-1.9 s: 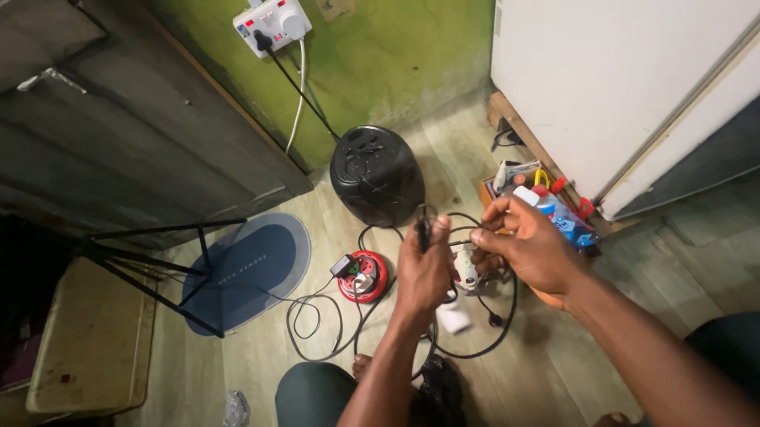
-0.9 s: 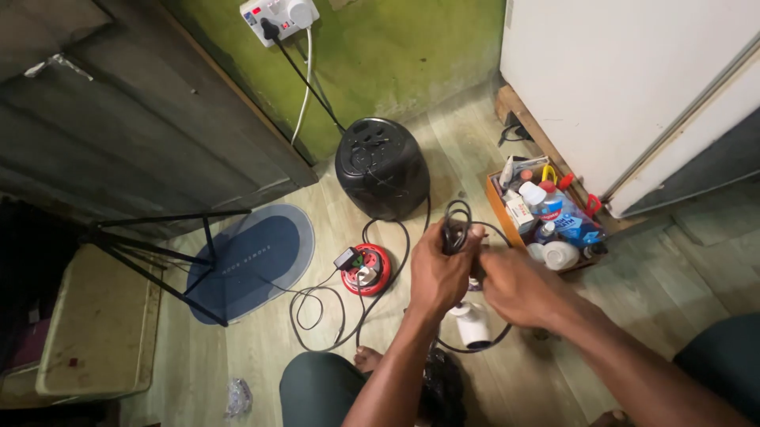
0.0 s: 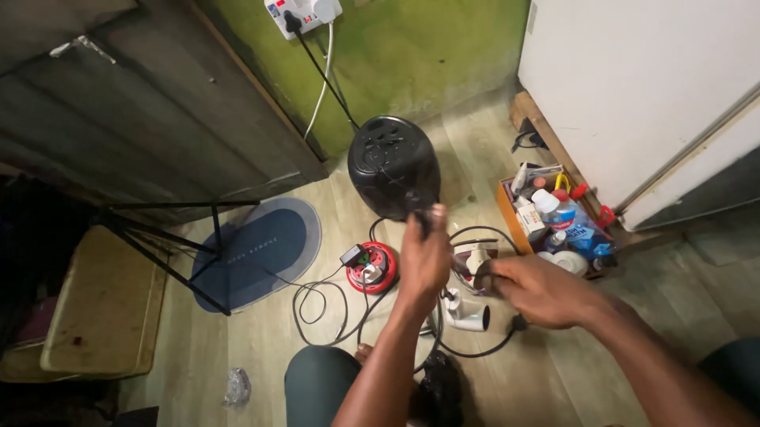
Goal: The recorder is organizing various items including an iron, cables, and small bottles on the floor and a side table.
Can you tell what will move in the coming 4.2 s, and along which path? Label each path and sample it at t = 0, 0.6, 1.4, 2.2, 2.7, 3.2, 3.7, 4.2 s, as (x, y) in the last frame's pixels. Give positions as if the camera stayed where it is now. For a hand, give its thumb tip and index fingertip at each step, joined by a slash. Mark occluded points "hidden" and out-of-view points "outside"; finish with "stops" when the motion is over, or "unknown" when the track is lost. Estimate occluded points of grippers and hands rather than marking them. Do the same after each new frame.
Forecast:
white hair dryer with black cord: (468, 314) (459, 309) (433, 313) (474, 326) (476, 326) (493, 336) (456, 275) (442, 302)
left hand: (440, 207)/(446, 220) (487, 229)/(480, 241) (468, 223)/(461, 231) (504, 260)/(502, 253) (529, 256)/(529, 262) (539, 267)/(528, 283) (404, 194)/(427, 210) (424, 197)/(422, 211)
right hand: (493, 282)/(485, 280) (511, 268)/(509, 249) (497, 243)/(519, 235) (509, 233)/(520, 212) (534, 202)/(504, 211) (564, 185)/(499, 211) (472, 283)/(469, 281) (485, 278)/(495, 290)

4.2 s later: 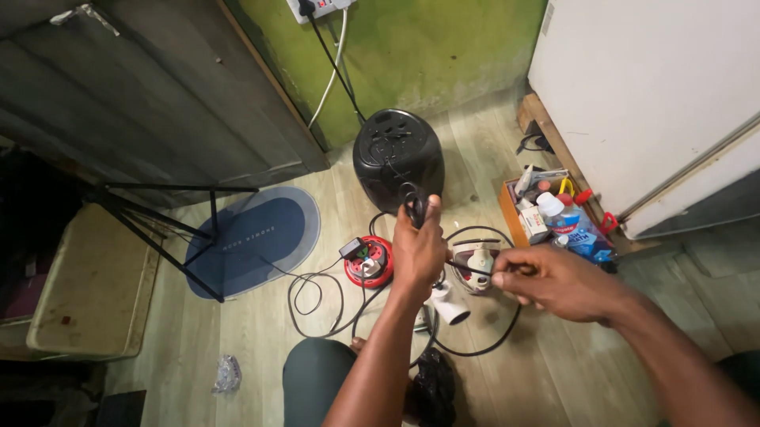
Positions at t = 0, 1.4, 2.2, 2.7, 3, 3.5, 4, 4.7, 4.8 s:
white hair dryer with black cord: (446, 305) (476, 288) (465, 291) (471, 315) (478, 323) (461, 304) (475, 324) stops
left hand: (436, 198)/(432, 212) (449, 216)/(460, 234) (432, 210)/(454, 239) (447, 218)/(460, 243) (454, 221)/(469, 247) (453, 220)/(468, 244) (455, 223)/(465, 245) (473, 240)/(484, 253) (470, 237)/(476, 248)
right hand: (492, 284)/(501, 297) (472, 293)/(465, 297) (488, 293)/(463, 264) (484, 260)/(474, 236) (495, 245)/(488, 223) (477, 280)/(471, 256) (478, 276)/(477, 242) (498, 292)/(477, 274) (496, 285)/(478, 263)

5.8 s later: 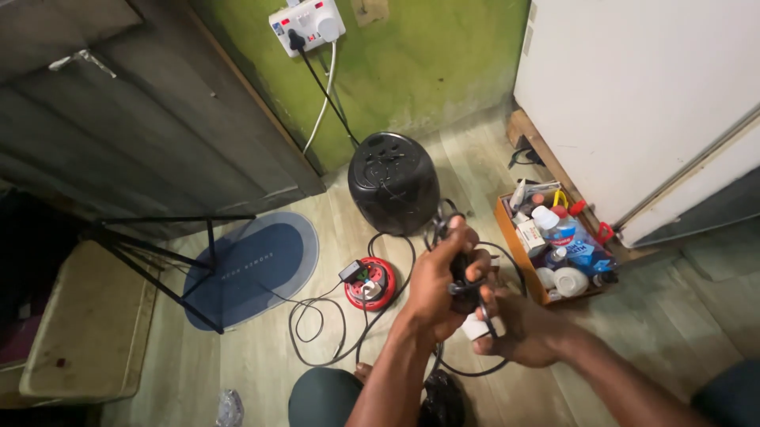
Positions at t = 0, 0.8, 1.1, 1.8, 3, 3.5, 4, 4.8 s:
white hair dryer with black cord: (477, 325) (457, 356) (444, 357) (355, 296) (518, 93) (526, 114) (530, 122) (490, 104)
left hand: (456, 225)/(468, 247) (508, 310)/(467, 233) (500, 289)/(465, 226) (412, 212)/(380, 184) (510, 111)/(509, 127) (524, 136)/(517, 134) (533, 164)/(515, 145) (480, 149)/(475, 132)
right hand: (484, 335)/(470, 301) (499, 233)/(493, 226) (469, 220)/(481, 207) (421, 220)/(422, 208) (506, 129)/(510, 118) (522, 156)/(517, 122) (537, 155)/(527, 140) (494, 160)/(485, 146)

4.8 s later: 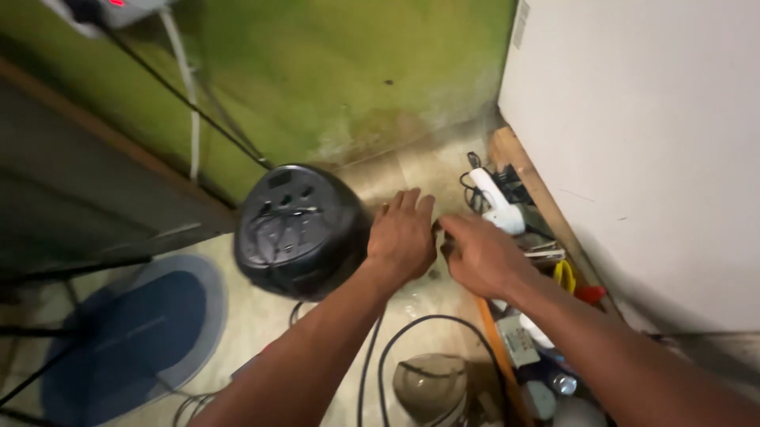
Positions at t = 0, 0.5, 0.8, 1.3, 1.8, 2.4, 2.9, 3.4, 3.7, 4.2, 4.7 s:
white and purple iron: (430, 389) (430, 389) (431, 380) (435, 229) (425, 209) (430, 223) (431, 189) (423, 177) (412, 190) stops
left hand: (435, 227)/(428, 197) (373, 311)/(382, 281) (391, 269)/(400, 237) (398, 227)/(381, 167) (414, 200)/(386, 160) (425, 189)/(393, 151) (410, 174)/(396, 157) (415, 188)/(379, 141) (431, 214)/(408, 156) (521, 371)/(491, 292) outside
right hand: (455, 250)/(443, 224) outside/(387, 393) (420, 363)/(422, 351) (409, 191)/(422, 193) (398, 164)/(392, 147) (411, 171)/(422, 146) (418, 159)/(423, 129) (420, 179)/(432, 119) (445, 230)/(427, 161) (543, 369)/(514, 285) outside/(589, 403)

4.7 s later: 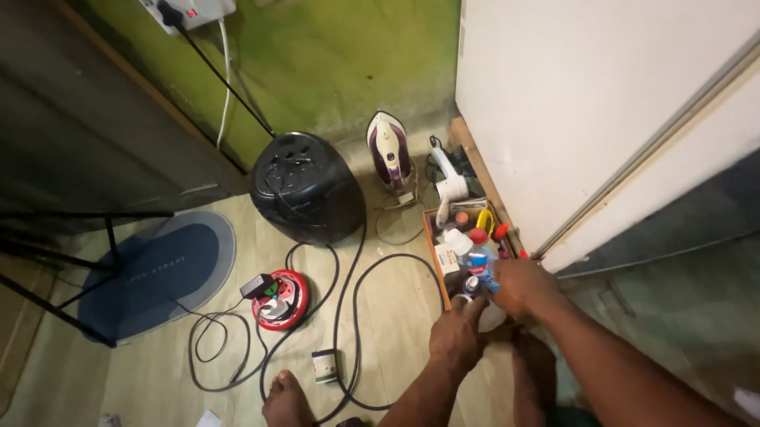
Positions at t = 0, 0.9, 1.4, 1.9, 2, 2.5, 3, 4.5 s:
orange box of toiletries: (473, 261) (459, 294) (442, 284) stops
blue mouthwash bottle with white cap: (477, 263) (455, 302) (439, 300) (356, 230) (343, 251) (366, 290) hidden (364, 311)
translucent plastic bottle: (489, 313) (428, 336) (373, 315) (362, 318) (362, 316) (367, 313) hidden (357, 336)
left hand: (488, 346)/(483, 306) (409, 322)/(412, 313) (359, 314)/(356, 289) (352, 319)/(351, 300) (356, 320)/(352, 301) (368, 317)/(354, 300) (377, 303)/(368, 273) (408, 319)/(412, 318)
right hand: (500, 298)/(496, 281) (450, 286)/(454, 262) (429, 291)/(425, 245) (351, 238)/(347, 201) (342, 257)/(338, 221) (373, 295)/(365, 277) (415, 307)/(396, 272) (461, 304)/(459, 299)

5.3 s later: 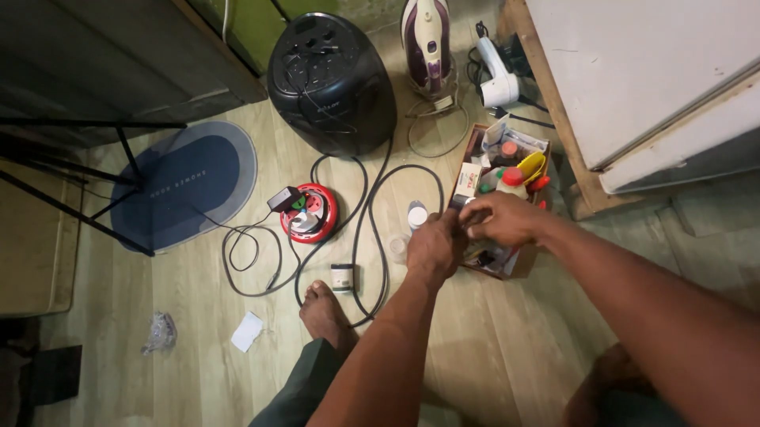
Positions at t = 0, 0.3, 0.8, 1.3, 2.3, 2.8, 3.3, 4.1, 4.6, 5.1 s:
translucent plastic bottle: (400, 248) (400, 248) (400, 248) (400, 248) (400, 248) (400, 248) (400, 248) (401, 250) (401, 251) (433, 292)
whitish bottle with red cap: (509, 185) (509, 185) (509, 185) (515, 197) stops
left hand: (467, 235)/(458, 221) (462, 236)/(454, 232) (460, 238)/(454, 233) (464, 240)/(458, 234) (472, 241)/(469, 240) (468, 240)/(472, 229) (462, 232)/(467, 225) (423, 208)/(414, 199) (415, 262)/(401, 232) (436, 268)/(416, 262)
right hand: (472, 232)/(463, 221) (507, 212)/(499, 208) (497, 238)/(500, 238) (510, 234)/(504, 228) (488, 252)/(484, 242) (488, 236)/(491, 237) (489, 231)/(486, 230) (490, 231)/(489, 224) (462, 248)/(459, 220) (466, 230)/(470, 218)

